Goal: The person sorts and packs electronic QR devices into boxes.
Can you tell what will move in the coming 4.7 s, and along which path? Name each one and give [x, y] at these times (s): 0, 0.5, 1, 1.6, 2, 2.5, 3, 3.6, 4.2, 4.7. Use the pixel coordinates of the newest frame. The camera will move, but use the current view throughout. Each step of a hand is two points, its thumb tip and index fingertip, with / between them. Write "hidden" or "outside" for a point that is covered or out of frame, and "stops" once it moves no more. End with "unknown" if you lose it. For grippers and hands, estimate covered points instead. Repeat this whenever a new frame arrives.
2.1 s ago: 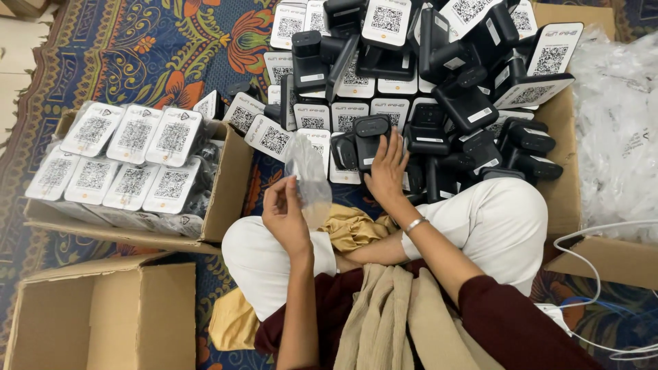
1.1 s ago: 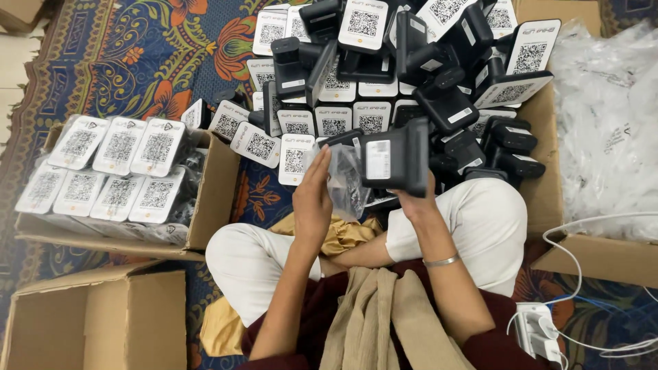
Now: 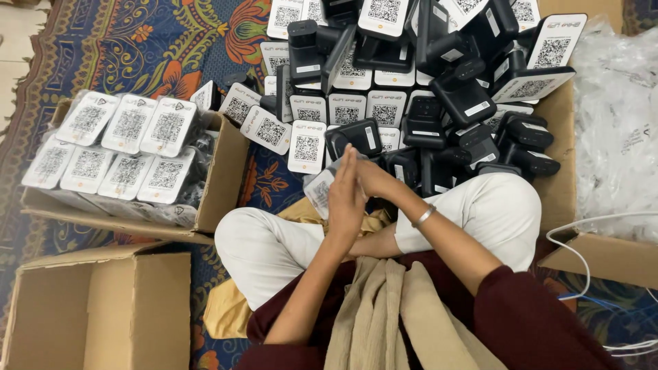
black QR device with white face: [324, 192] [319, 200] [327, 200] [334, 198] [337, 202] [339, 208] [334, 205] [193, 199] [42, 174] [24, 118]
clear plastic bag: [325, 189] [320, 189] [331, 181] [336, 184] [338, 195] [339, 201] [334, 202] [195, 199] [42, 172] [28, 117]
left hand: [352, 186]/[353, 148] [304, 185]/[313, 153] [301, 143]/[301, 142] [320, 161]/[319, 155] [333, 174]/[330, 169] [332, 174]/[332, 164] [347, 195]/[339, 178] [213, 179]/[228, 178] [62, 191]/[78, 183] [16, 141]/[32, 137]
right hand: [340, 179]/[349, 172] [339, 165]/[342, 166] [378, 150]/[377, 146] [351, 166]/[348, 166] [350, 176]/[343, 172] [342, 183]/[339, 180] [350, 168]/[347, 175] [259, 190]/[281, 138] [163, 222]/[144, 189] [188, 216]/[171, 195]

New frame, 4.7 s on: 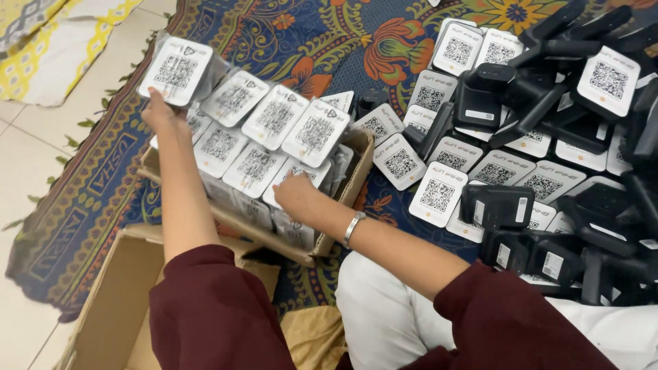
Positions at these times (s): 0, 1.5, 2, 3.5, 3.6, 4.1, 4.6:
black QR device with white face: [177, 71] [400, 137] stops
clear plastic bag: [180, 71] [400, 137] stops
clear plastic bag: hidden hidden hidden [560, 242] [560, 250] [529, 279] [553, 267]
clear plastic bag: hidden hidden hidden [629, 256] outside outside outside
left hand: [147, 87]/[160, 87] [426, 135]/[419, 110] outside [451, 216]/[433, 207] [478, 222]/[457, 205] [498, 220]/[498, 218] [516, 220]/[516, 225]
right hand: [293, 217]/[283, 189] [397, 199]/[397, 183] outside [587, 250]/[598, 236] [589, 255]/[600, 236] [545, 293]/[542, 279] [640, 259]/[586, 240]

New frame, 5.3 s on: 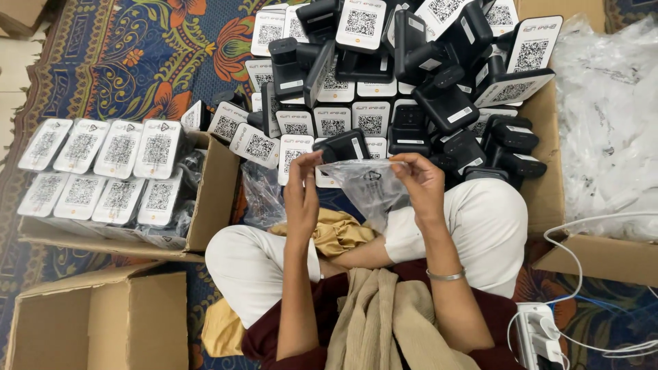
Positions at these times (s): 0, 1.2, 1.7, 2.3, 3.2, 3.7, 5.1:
black QR device with white face: hidden hidden hidden hidden hidden [333, 197] [353, 210]
clear plastic bag: [368, 187] [337, 177] [341, 188] [359, 172] [306, 185] [286, 198] [296, 192]
left hand: [311, 170]/[316, 158] [260, 168]/[272, 173] [261, 161]/[266, 161] [338, 179]/[310, 160] [293, 189]/[291, 176] [275, 199]/[269, 187] [283, 200]/[283, 183]
right hand: [393, 167]/[393, 159] [406, 171]/[400, 174] [409, 182]/[379, 154] [412, 184]/[397, 147] [351, 195]/[364, 180] [322, 202]/[333, 189] [375, 193]/[368, 197]

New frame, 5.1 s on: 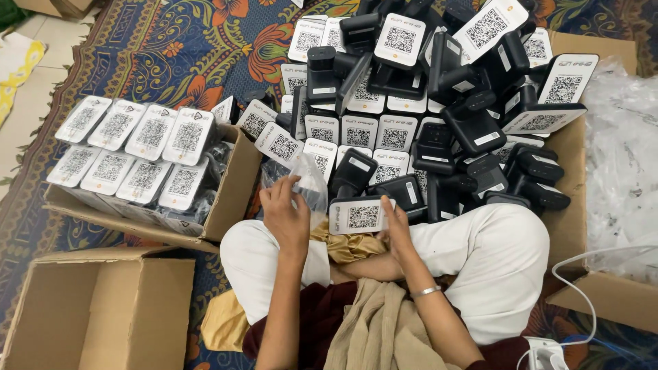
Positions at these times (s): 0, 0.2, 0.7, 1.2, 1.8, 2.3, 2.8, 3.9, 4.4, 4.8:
black QR device with white face: [359, 216] [385, 195] [407, 198] [390, 194] [344, 205] [347, 209] [341, 226] [341, 213] [344, 222] [349, 222]
clear plastic bag: [307, 187] [320, 186] [376, 173] [353, 178] [336, 203] [350, 206] [342, 216] [342, 203] [344, 214] [349, 219]
left hand: [294, 194]/[297, 177] [308, 191]/[312, 173] [366, 190]/[375, 162] [354, 196]/[360, 162] [384, 219]/[389, 179] [380, 225]/[382, 180] [320, 219]/[324, 186] [328, 171]/[322, 164] [331, 184]/[331, 179] [343, 218]/[353, 203]
right hand: [383, 201]/[376, 204] [411, 186]/[391, 194] [445, 180]/[423, 174] [431, 185]/[414, 183] [384, 216]/[382, 216] [375, 201]/[371, 197] [341, 202]/[342, 201] [356, 187]/[352, 181] [357, 191]/[353, 187] [355, 201]/[361, 195]

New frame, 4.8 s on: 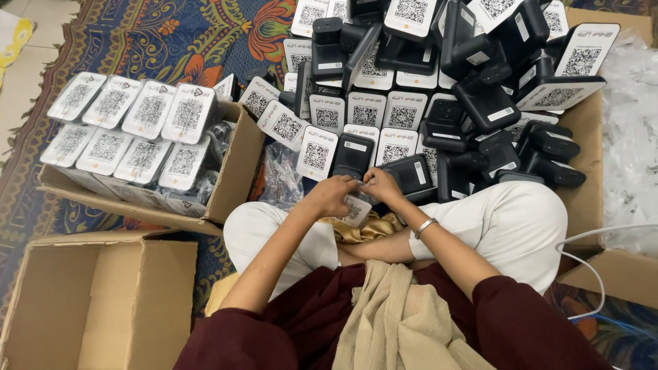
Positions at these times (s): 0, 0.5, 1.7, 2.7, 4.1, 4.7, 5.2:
black QR device with white face: [353, 210] [333, 207] [29, 187] [7, 166] [43, 158] stops
clear plastic bag: [353, 207] [333, 205] [30, 187] [7, 165] [46, 159] stops
clear plastic bag: [281, 176] [281, 176] [281, 176] [281, 176] [371, 166] [379, 153] [383, 164]
left hand: [347, 205]/[357, 190] [348, 182]/[345, 166] [88, 183]/[100, 174] [75, 151]/[99, 157] [346, 165]/[362, 155] [329, 140]/[334, 148] [319, 146]/[321, 140]
right hand: [358, 188]/[365, 182] [355, 186]/[353, 168] [160, 211]/[147, 171] [193, 209]/[160, 179] [371, 181]/[386, 163] [386, 179]/[382, 164] [423, 167]/[426, 141]

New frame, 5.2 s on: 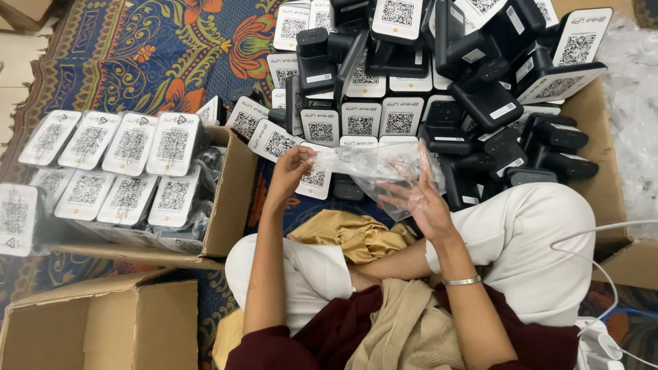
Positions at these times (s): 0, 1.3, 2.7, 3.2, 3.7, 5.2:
black QR device with white face: [349, 185] hidden [375, 210] [436, 170] [421, 175] [371, 213]
clear plastic bag: [380, 173] [341, 166] [312, 140] [373, 171] [398, 173] [378, 199]
left hand: [313, 160]/[314, 154] [360, 173]/[357, 166] [310, 151]/[317, 135] [344, 171]/[360, 143] [388, 150]/[396, 132] [350, 171]/[361, 167]
right hand: [422, 173]/[422, 146] [410, 183]/[374, 167] [378, 209]/[406, 185] [479, 171]/[453, 170] [472, 171]/[453, 165] [393, 199]/[385, 184]

